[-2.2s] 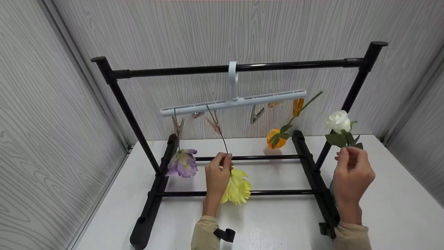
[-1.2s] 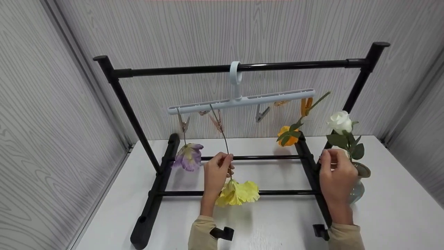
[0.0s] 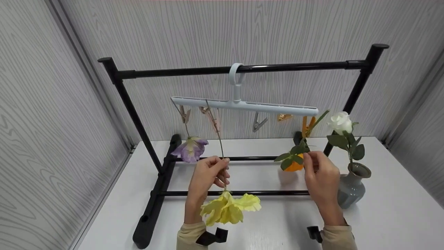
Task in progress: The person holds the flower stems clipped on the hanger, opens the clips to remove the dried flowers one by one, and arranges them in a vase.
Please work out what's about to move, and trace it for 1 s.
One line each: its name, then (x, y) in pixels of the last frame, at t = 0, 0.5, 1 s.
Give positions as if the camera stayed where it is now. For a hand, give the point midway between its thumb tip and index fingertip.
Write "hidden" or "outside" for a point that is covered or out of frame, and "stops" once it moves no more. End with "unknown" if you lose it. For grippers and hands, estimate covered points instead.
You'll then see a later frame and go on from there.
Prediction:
right hand: (302, 152) (279, 149) (228, 121)

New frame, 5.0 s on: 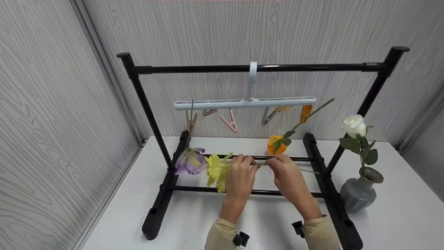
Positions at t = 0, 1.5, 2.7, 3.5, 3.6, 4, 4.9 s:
yellow flower on thin stem: (223, 169) (230, 177) (262, 159) (276, 151) (278, 150) (291, 145) (315, 138)
purple flower on thin stem: (190, 158) (190, 158) (190, 158) (211, 139) (211, 140) (214, 143) (215, 147)
left hand: (254, 162) (259, 167) (190, 147) (189, 149) (190, 149) (192, 150) (199, 144)
right hand: (265, 162) (266, 163) (294, 155) (307, 152) (310, 152) (321, 151) (340, 150)

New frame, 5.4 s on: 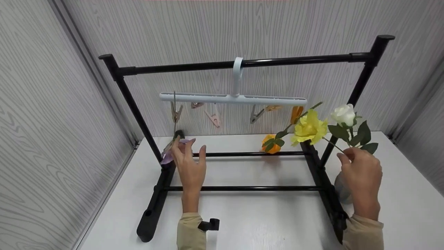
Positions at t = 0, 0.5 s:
purple flower on thin stem: (175, 147) (190, 140)
right hand: (339, 151) (326, 154)

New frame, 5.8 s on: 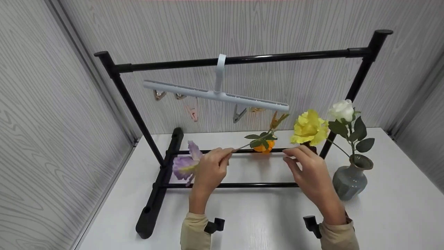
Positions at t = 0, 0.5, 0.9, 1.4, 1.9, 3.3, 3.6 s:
purple flower on thin stem: (196, 163) (208, 162) (210, 153) (217, 150) (225, 164) (279, 155) (283, 144)
left hand: (230, 149) (247, 159) (247, 160) (247, 160) (248, 161) (223, 148) (224, 149)
right hand: (281, 153) (261, 159) (259, 164) (264, 169) (267, 164) (310, 155) (314, 151)

